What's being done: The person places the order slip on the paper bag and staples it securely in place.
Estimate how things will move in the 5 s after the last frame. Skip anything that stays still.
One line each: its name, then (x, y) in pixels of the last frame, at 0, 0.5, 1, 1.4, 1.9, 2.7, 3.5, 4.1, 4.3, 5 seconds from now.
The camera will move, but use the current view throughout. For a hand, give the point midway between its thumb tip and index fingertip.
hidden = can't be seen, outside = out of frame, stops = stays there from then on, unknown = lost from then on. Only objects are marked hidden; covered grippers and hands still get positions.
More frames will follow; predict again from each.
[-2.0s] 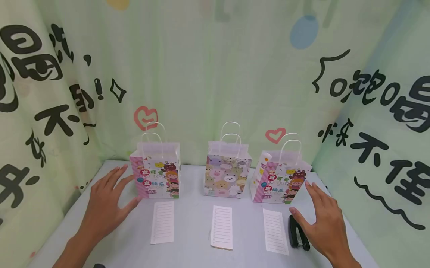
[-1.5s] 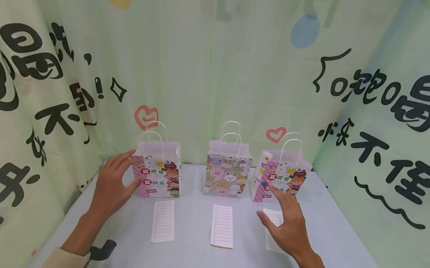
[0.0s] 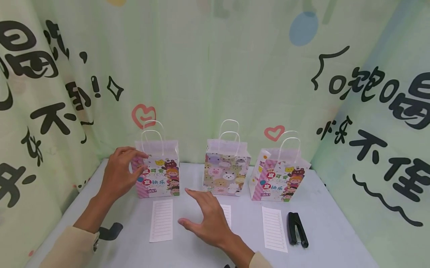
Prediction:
white printed order slip: (162, 220) (162, 220) (162, 220) (160, 221) (160, 222) (159, 208) (159, 183) (158, 176) stops
right hand: (188, 203) (173, 204) (168, 211) (167, 215) (168, 212) (167, 201) (167, 179) (165, 173) (165, 172) (174, 172)

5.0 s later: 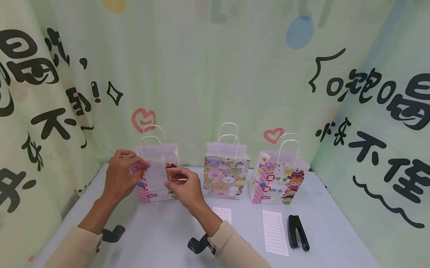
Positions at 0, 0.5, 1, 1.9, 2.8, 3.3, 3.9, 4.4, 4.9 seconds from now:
black stapler: (298, 232) (298, 232) (298, 232) (298, 232) (298, 232) (295, 229) (294, 229) (281, 220) (254, 211)
right hand: (173, 176) (188, 181) (213, 189) (265, 200) (297, 218) (298, 223) (297, 229) (284, 216) (257, 208)

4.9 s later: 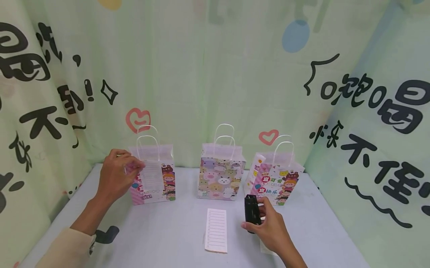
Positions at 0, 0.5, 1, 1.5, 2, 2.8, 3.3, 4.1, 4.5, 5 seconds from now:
black stapler: (252, 212) (230, 202) (212, 192) (195, 182) (174, 168) (152, 154) (151, 158) (152, 157) (162, 148) (174, 148)
right hand: (253, 209) (228, 201) (210, 192) (194, 184) (174, 172) (155, 158) (155, 161) (155, 160) (162, 151) (174, 149)

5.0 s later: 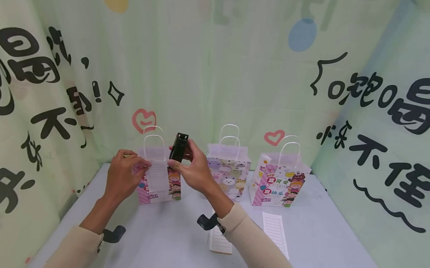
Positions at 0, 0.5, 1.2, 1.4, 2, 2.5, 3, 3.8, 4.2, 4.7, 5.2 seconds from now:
black stapler: (179, 148) (192, 158) (219, 177) (227, 182) (258, 196) (284, 210) (301, 223) (303, 232) (303, 233) (307, 235) (307, 235)
left hand: (155, 165) (155, 165) (155, 165) (155, 165) (155, 165) (155, 165) (155, 165) (154, 165) (154, 166) (160, 162) (183, 164)
right hand: (179, 150) (194, 158) (223, 176) (230, 179) (260, 194) (283, 205) (300, 219) (301, 230) (301, 226) (289, 217) (274, 213)

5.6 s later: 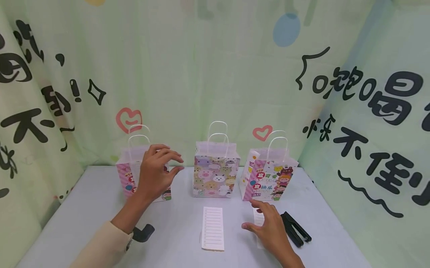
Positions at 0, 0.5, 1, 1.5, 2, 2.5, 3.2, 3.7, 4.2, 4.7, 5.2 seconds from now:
white printed order slip: (213, 229) (213, 229) (213, 229) (213, 228) (214, 225) (215, 225) (219, 192) (217, 179) (217, 175) (218, 176) (217, 172)
left hand: (189, 163) (206, 163) (212, 163) stops
right hand: (251, 209) (236, 213) (222, 217) (218, 221) (222, 220) (222, 216) (226, 189) (224, 176) (224, 173) (226, 172) (245, 178)

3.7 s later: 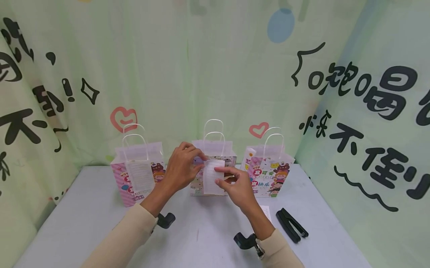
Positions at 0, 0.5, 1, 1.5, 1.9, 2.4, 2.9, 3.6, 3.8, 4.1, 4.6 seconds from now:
black stapler: (292, 225) (292, 225) (292, 225) (292, 225) (292, 225) (292, 225) (292, 225) (288, 225) (288, 225) (287, 224) (279, 219)
right hand: (221, 174) (221, 171) (223, 171) (242, 176) (260, 185) (281, 196) (293, 208) (288, 217) (287, 218) (287, 221) (280, 215)

